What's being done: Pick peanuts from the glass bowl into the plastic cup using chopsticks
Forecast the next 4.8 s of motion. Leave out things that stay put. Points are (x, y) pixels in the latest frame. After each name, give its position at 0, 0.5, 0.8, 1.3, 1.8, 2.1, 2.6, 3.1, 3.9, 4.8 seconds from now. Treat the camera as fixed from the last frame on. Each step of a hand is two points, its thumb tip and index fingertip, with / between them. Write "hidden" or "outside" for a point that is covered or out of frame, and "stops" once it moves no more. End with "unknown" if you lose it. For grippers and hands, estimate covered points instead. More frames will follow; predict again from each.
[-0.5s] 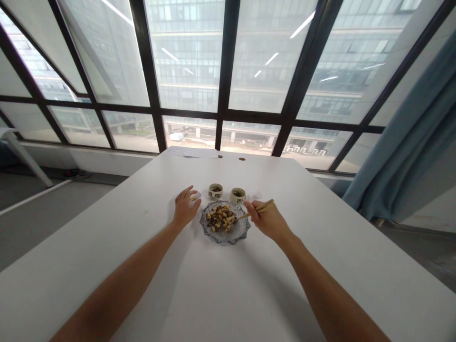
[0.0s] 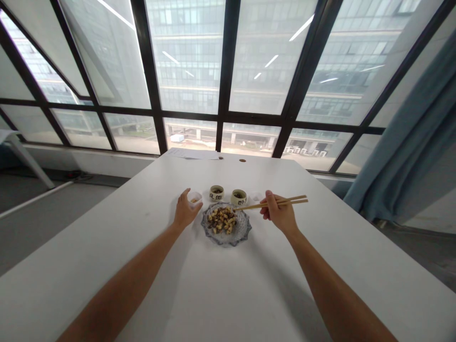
pair of wooden chopsticks: (271, 203) (276, 202) (277, 202) (282, 201) (280, 201) (276, 202) (251, 193) (259, 213) (244, 217) (244, 220)
left hand: (200, 203)/(190, 189) (199, 204)/(191, 189) (199, 204)/(192, 189) (203, 196)/(196, 182) (217, 197)/(218, 180) unknown
right hand: (267, 190)/(261, 204) (277, 188)/(269, 201) (280, 188)/(271, 199) (287, 187)/(277, 198) (283, 188)/(273, 198) (281, 190)/(270, 200) (250, 182)/(243, 191) (254, 196)/(253, 215) (237, 209)/(238, 221) (235, 214)/(237, 226)

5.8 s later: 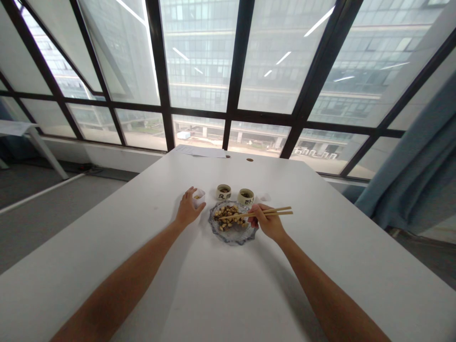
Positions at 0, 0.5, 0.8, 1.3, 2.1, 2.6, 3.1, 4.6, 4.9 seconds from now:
pair of wooden chopsticks: (255, 214) (253, 216) (266, 208) (272, 205) (269, 197) (268, 197) (265, 207) (235, 196) (261, 206)
left hand: (203, 203)/(197, 189) (203, 203)/(197, 189) (201, 202)/(194, 188) (200, 203)/(197, 187) (227, 195)/(225, 180) (226, 195)/(226, 181) (205, 197)/(201, 185) (204, 208)/(199, 191) (204, 207)/(199, 191)
right hand: (252, 205)/(249, 214) (248, 207)/(246, 216) (269, 195)/(261, 206) (277, 193)/(268, 203) (275, 186)/(264, 194) (269, 183)/(260, 195) (262, 197)/(258, 207) (232, 188)/(228, 198) (254, 193)/(250, 208)

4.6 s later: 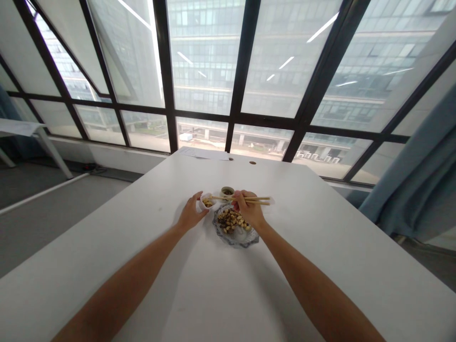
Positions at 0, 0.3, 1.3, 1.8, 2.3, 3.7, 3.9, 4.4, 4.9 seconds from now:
pair of wooden chopsticks: (239, 199) (265, 209) (259, 220) (258, 221) (269, 211) (271, 204) (258, 197) (269, 209) (272, 216)
left hand: (207, 210)/(202, 193) (207, 209)/(203, 193) (207, 209)/(202, 193) (207, 208)/(202, 193) (207, 209)/(202, 193) (228, 202)/(230, 184) (228, 201)/(231, 184) (229, 196)/(228, 183) (206, 203)/(201, 192)
right hand: (236, 191)/(233, 201) (259, 197)/(254, 211) (249, 217)/(249, 222) (248, 216)/(248, 221) (266, 202)/(262, 212) (269, 194)/(264, 202) (255, 189)/(252, 197) (265, 200)/(262, 211) (263, 205)/(261, 219)

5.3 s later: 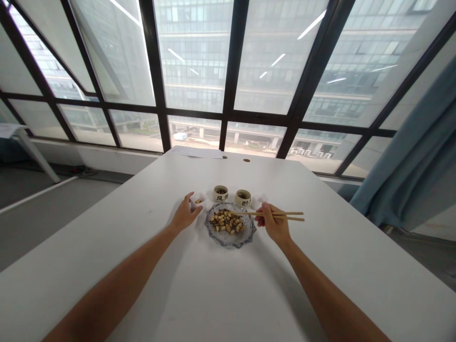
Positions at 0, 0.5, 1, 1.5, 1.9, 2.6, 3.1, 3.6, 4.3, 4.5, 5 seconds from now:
pair of wooden chopsticks: (267, 215) (265, 217) (262, 220) (262, 220) (272, 211) (273, 210) (272, 208) (248, 193) (254, 215) (256, 217) (275, 221)
left hand: (200, 206)/(193, 193) (200, 207)/(192, 193) (201, 206)/(193, 193) (201, 206)/(193, 193) (202, 208)/(195, 192) (202, 204)/(191, 188) (223, 197)/(219, 181) (224, 200)/(224, 182) (213, 194)/(211, 183) (203, 201)/(199, 189) (202, 206)/(192, 192)
right hand: (263, 204)/(257, 214) (259, 207)/(257, 219) (252, 215)/(253, 225) (252, 214)/(253, 225) (273, 198)/(265, 209) (277, 198)/(267, 207) (276, 197)/(267, 206) (249, 184)/(243, 193) (245, 209)/(247, 220) (247, 209)/(249, 222) (279, 210)/(270, 218)

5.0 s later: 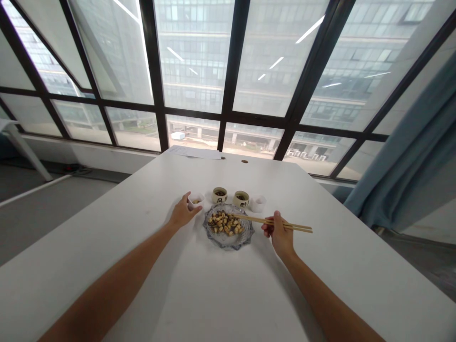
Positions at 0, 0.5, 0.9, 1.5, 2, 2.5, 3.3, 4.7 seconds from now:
pair of wooden chopsticks: (273, 222) (271, 223) (260, 244) (271, 228) (275, 214) (249, 196) (270, 236) (263, 217)
left hand: (200, 207)/(190, 193) (200, 208)/(191, 194) (200, 208)/(191, 195) (199, 209)/(193, 194) (218, 198)/(211, 182) (221, 200)/(219, 183) (199, 207)/(188, 192) (202, 202)/(188, 189)
right hand: (277, 211)/(268, 220) (278, 213)/(267, 221) (252, 239)/(248, 240) (274, 217)/(263, 223) (274, 202)/(264, 208) (251, 187)/(245, 195) (269, 227)/(261, 235) (262, 209)/(258, 216)

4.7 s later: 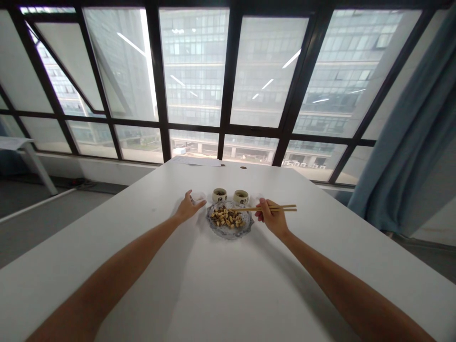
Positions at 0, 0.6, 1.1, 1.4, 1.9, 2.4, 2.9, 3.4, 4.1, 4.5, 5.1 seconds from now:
pair of wooden chopsticks: (261, 208) (258, 205) (269, 198) (269, 198) (269, 206) (274, 198) (274, 199) (251, 194) (268, 188) (261, 188) (259, 189)
left hand: (205, 202)/(191, 190) (206, 203)/(197, 194) (205, 204)/(196, 194) (205, 205)/(197, 194) (205, 205)/(197, 195) (205, 205)/(197, 194) (213, 195)/(211, 185) (221, 200)/(225, 185) (223, 200)/(225, 187) (226, 200)/(232, 191) (230, 201)/(239, 200)
right hand: (260, 200)/(257, 209) (250, 197)/(251, 208) (270, 185)/(265, 197) (272, 184)/(266, 197) (263, 197)/(259, 206) (276, 186)/(268, 197) (275, 188)/(268, 197) (248, 185)/(244, 194) (271, 178)/(261, 186) (263, 180)/(257, 187) (255, 181)/(253, 190)

